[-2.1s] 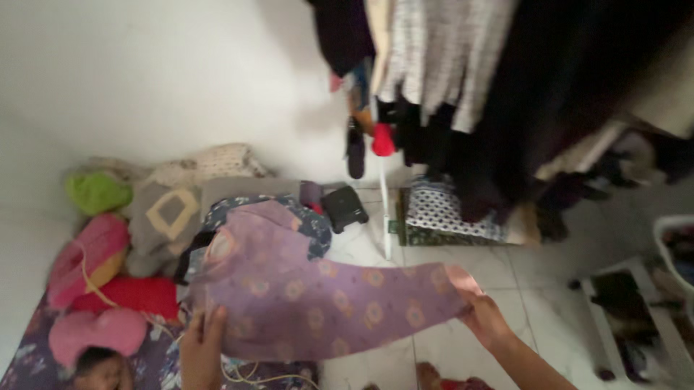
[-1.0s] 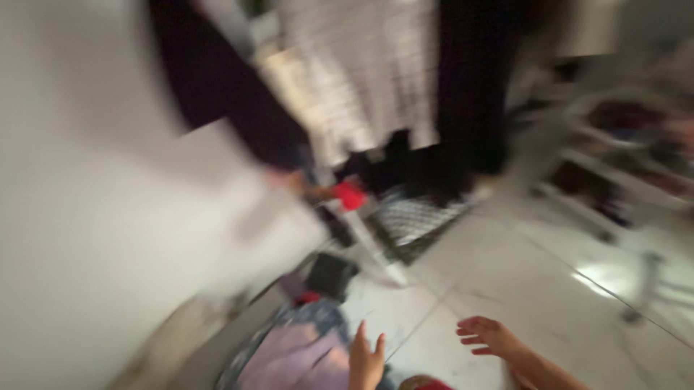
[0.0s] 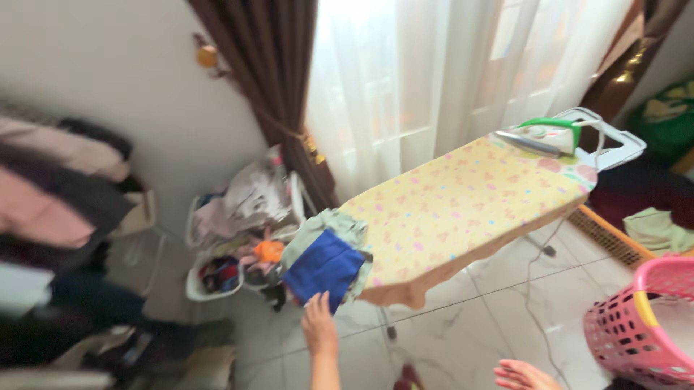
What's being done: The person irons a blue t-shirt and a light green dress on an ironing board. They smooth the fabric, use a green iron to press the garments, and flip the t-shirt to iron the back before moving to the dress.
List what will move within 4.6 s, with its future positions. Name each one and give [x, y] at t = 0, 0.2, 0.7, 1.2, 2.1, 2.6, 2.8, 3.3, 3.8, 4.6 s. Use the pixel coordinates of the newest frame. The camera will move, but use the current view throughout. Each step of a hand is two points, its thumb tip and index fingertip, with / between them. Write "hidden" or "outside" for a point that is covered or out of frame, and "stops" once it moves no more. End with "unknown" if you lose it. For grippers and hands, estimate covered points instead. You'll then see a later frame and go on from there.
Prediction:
blue t-shirt with orange collar: [324, 269] [327, 245] [381, 186] [512, 89] [497, 172] [493, 116] [501, 101] [493, 202] [500, 172] [496, 170]
left hand: [326, 316]/[323, 292] [322, 292]/[321, 275] [437, 170]/[439, 158] [433, 121]/[434, 108] [445, 210]/[422, 205] [421, 151]/[412, 152] [417, 143]/[400, 143] [447, 256]/[431, 250] [451, 216]/[442, 209] [448, 214]/[443, 214]
right hand: [508, 356]/[490, 354] [489, 310]/[477, 311] [424, 200]/[425, 184] [523, 94]/[509, 92] [551, 189]/[543, 195] [542, 108]/[530, 115] [558, 100]/[544, 102] [557, 219]/[550, 224] [475, 206]/[470, 200] [446, 204]/[446, 202]

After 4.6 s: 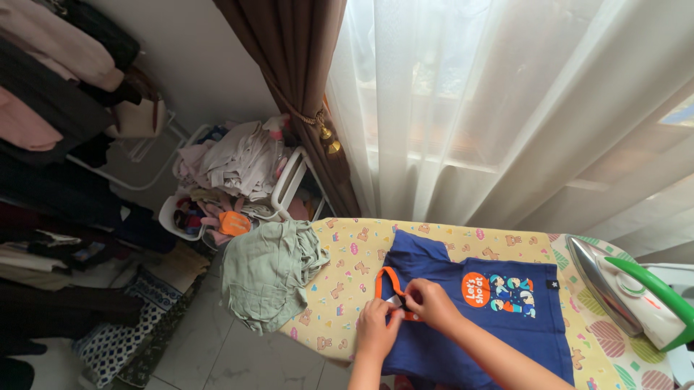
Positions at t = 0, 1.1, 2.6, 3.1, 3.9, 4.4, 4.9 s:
blue t-shirt with orange collar: [477, 320] [473, 320] [475, 320] [473, 319] [481, 314] [464, 320] [466, 295]
left hand: [399, 314]/[392, 312] [404, 316]/[400, 314] [403, 314]/[400, 309] [402, 314]/[398, 306] [403, 302]/[401, 293] [393, 260]/[385, 262] [389, 216]/[374, 186]
right hand: [407, 299]/[409, 295] [405, 315]/[406, 310] [407, 310]/[409, 308] [406, 313]/[407, 307] [447, 308]/[438, 296] [549, 289]/[551, 280] [559, 240]/[566, 231]

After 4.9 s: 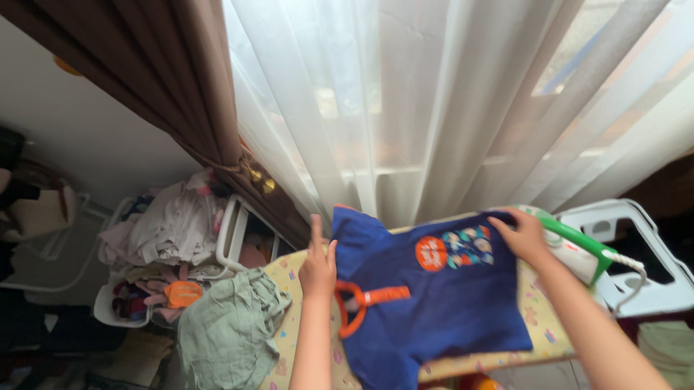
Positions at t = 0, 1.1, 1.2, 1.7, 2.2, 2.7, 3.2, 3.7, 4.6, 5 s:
left hand: [335, 245]/[313, 221] [356, 365]/[346, 369] [368, 361]/[354, 359] [423, 384]/[423, 377] [354, 328]/[330, 313] [367, 336]/[356, 328] [392, 315]/[385, 310] [389, 311]/[385, 315] [392, 307]/[394, 311] [389, 312]/[386, 315]
right hand: [490, 219]/[494, 210] [526, 334]/[537, 330] [527, 335]/[534, 336] [532, 340]/[539, 336] [548, 233]/[563, 207] [393, 313]/[390, 302] stops

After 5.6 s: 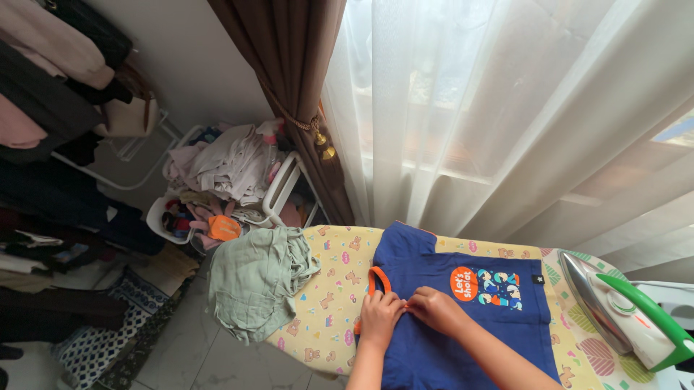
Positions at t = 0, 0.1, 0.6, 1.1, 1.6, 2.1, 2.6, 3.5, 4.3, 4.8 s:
left hand: [405, 307]/[402, 303] [404, 304]/[399, 303] [402, 306]/[403, 298] [401, 314]/[407, 297] [417, 316]/[413, 312] [421, 314]/[415, 313] [420, 311]/[414, 313] [416, 306]/[410, 309] [419, 307]/[420, 298] [418, 304]/[417, 298]
right hand: [409, 311]/[412, 306] [408, 310]/[411, 306] [412, 312]/[410, 305] [420, 328]/[411, 315] [420, 314]/[420, 309] [423, 308]/[425, 305] stops

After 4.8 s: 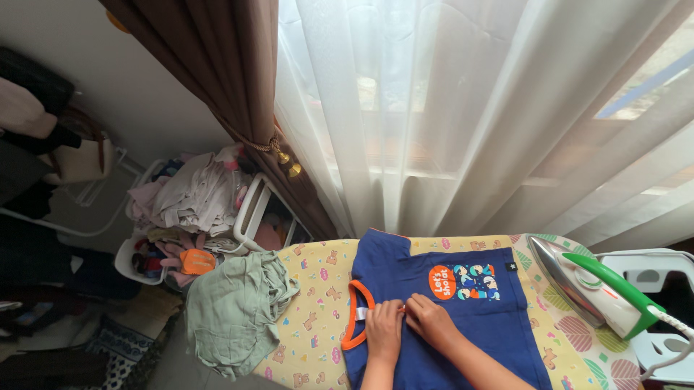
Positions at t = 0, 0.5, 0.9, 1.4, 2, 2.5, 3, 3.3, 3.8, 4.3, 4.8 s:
blue t-shirt with orange collar: [444, 314] [438, 309] [427, 305] [425, 305] [442, 315] [436, 328] [439, 320] [436, 319] [437, 317] [437, 327] [439, 324]
green and white iron: [590, 287] [590, 287] [590, 287] [590, 287] [590, 287] [590, 287] [590, 287] [590, 287] [590, 275] [582, 306] [497, 344]
left hand: [403, 312]/[402, 306] [358, 303]/[360, 290] [340, 291]/[339, 286] [343, 332]/[328, 328] [359, 367]/[348, 367] outside [352, 372]/[345, 376] [349, 372]/[342, 373] [347, 359]/[333, 357] [348, 351]/[336, 342] [341, 351]/[333, 339]
right hand: [407, 316]/[411, 310] [396, 302]/[397, 293] [360, 259]/[358, 258] [446, 291]/[446, 271] [528, 369]/[546, 370] [593, 304]/[610, 320] [535, 380]/[532, 381] [530, 383]/[541, 382] [594, 277]/[630, 263] [581, 293]/[609, 296] [482, 346]/[505, 336]

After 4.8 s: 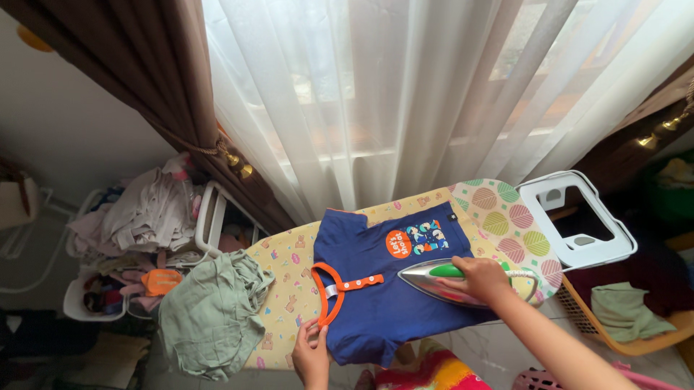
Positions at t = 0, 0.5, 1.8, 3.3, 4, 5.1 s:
green and white iron: [455, 282] [450, 300] [358, 335] [423, 304] [357, 264] [387, 243]
left hand: [325, 330]/[316, 322] [326, 328]/[314, 321] [337, 377]/[328, 382] [315, 310]/[304, 310] [303, 279]/[304, 277] [302, 217]/[300, 224]
right hand: [443, 286]/[460, 273] [434, 308]/[452, 295] [341, 351]/[355, 328] [410, 302]/[428, 288] [334, 262]/[351, 252] [374, 246]/[384, 230]

